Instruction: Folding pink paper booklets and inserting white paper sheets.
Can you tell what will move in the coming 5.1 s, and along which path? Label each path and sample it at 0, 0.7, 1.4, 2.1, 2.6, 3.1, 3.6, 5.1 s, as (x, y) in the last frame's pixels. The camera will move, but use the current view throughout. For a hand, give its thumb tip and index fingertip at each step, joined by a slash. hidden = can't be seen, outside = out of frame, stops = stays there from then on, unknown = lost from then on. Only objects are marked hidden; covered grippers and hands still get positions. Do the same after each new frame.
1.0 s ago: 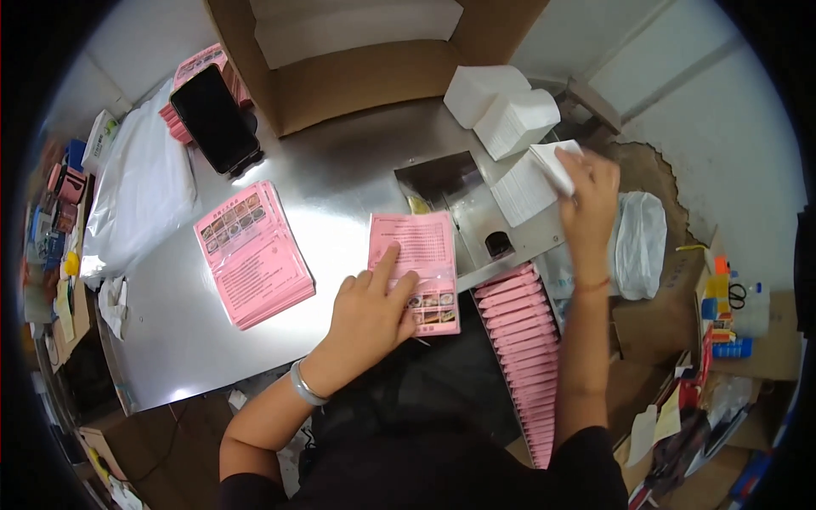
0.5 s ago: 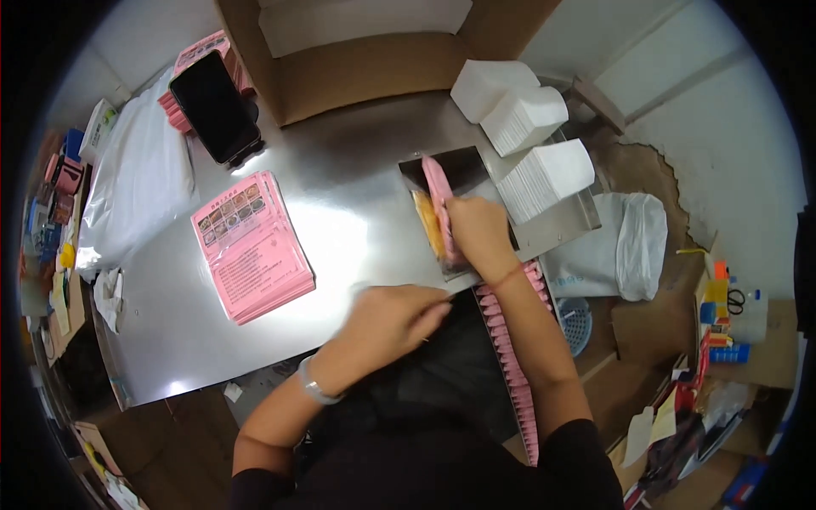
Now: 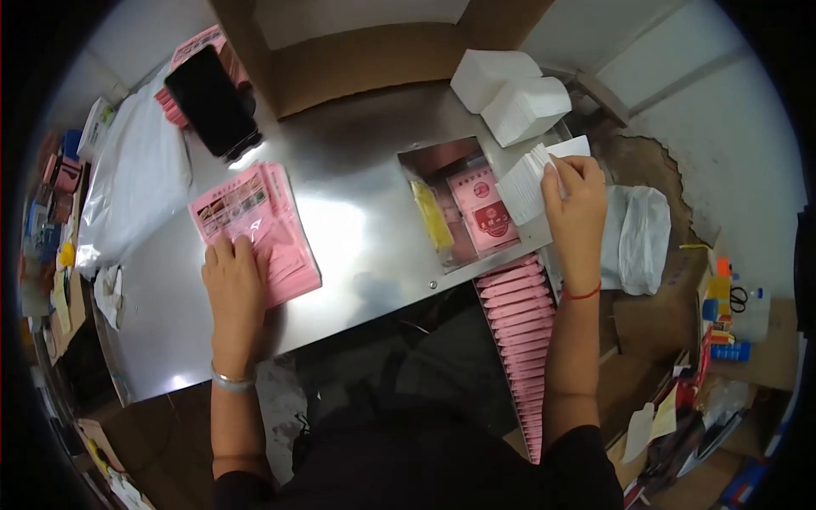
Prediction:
pink paper booklet: (242, 229) (405, 236) (420, 254) (481, 199) hidden hidden hidden hidden
pink paper booklet: hidden (258, 234) (258, 234) (252, 232) (415, 258) (405, 240) (421, 247) hidden
pink paper booklet: hidden hidden hidden hidden (254, 237) (254, 237) (254, 237) (397, 241)
white paper sheets: (567, 153) (406, 239) hidden hidden hidden hidden hidden hidden
white paper sheets: hidden hidden hidden (559, 169) (495, 226) hidden hidden hidden
white paper sheets: hidden hidden hidden hidden (554, 181) (552, 180) (410, 289) hidden
white paper sheets: hidden hidden hidden hidden hidden hidden (554, 188) (403, 257)
left hand: (266, 247)/(247, 234) (396, 283)/(393, 262) (404, 290)/(398, 251) (255, 247)/(233, 235) (406, 291)/(402, 255) (407, 271)/(392, 233) (393, 283)/(406, 240) (398, 289)/(404, 266)
right hand: (545, 174)/(548, 157) (413, 258)/(396, 238) (552, 199)/(555, 173) (539, 186)/(542, 173) (500, 241)/(495, 212) (541, 196)/(547, 173) (433, 290)/(420, 263) (433, 250)/(416, 236)

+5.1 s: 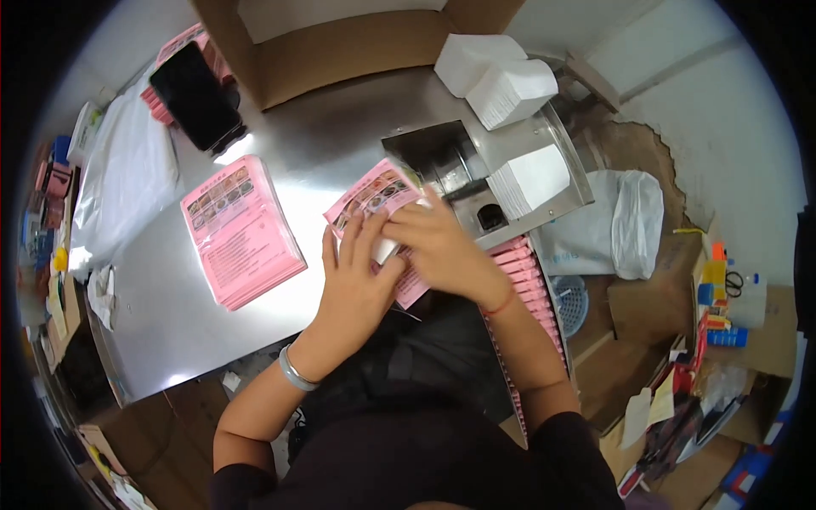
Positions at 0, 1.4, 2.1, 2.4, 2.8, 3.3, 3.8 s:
pink paper booklet: (386, 227) (468, 196) hidden hidden hidden hidden hidden
pink paper booklet: (240, 231) (234, 223) (390, 224) (395, 230) (406, 230) (472, 190) (472, 190)
pink paper booklet: hidden hidden (243, 230) (243, 230) (243, 230) (242, 226) (412, 250)
white paper sheets: hidden (539, 177) (382, 242) hidden hidden hidden hidden
white paper sheets: hidden hidden (539, 189) (535, 187) (397, 284) hidden hidden
left hand: (389, 276)/(395, 252) (248, 237)/(228, 226) (377, 269)/(380, 243) (409, 249)/(399, 202) (379, 260)/(391, 226) (245, 241)/(219, 223) (402, 277)/(401, 244)
right hand: (423, 235)/(406, 221) (516, 190)/(523, 176) (416, 238)/(398, 221) (514, 206)/(519, 184) (447, 248)/(436, 222) (504, 194)/(512, 182) (509, 227)/(504, 201)

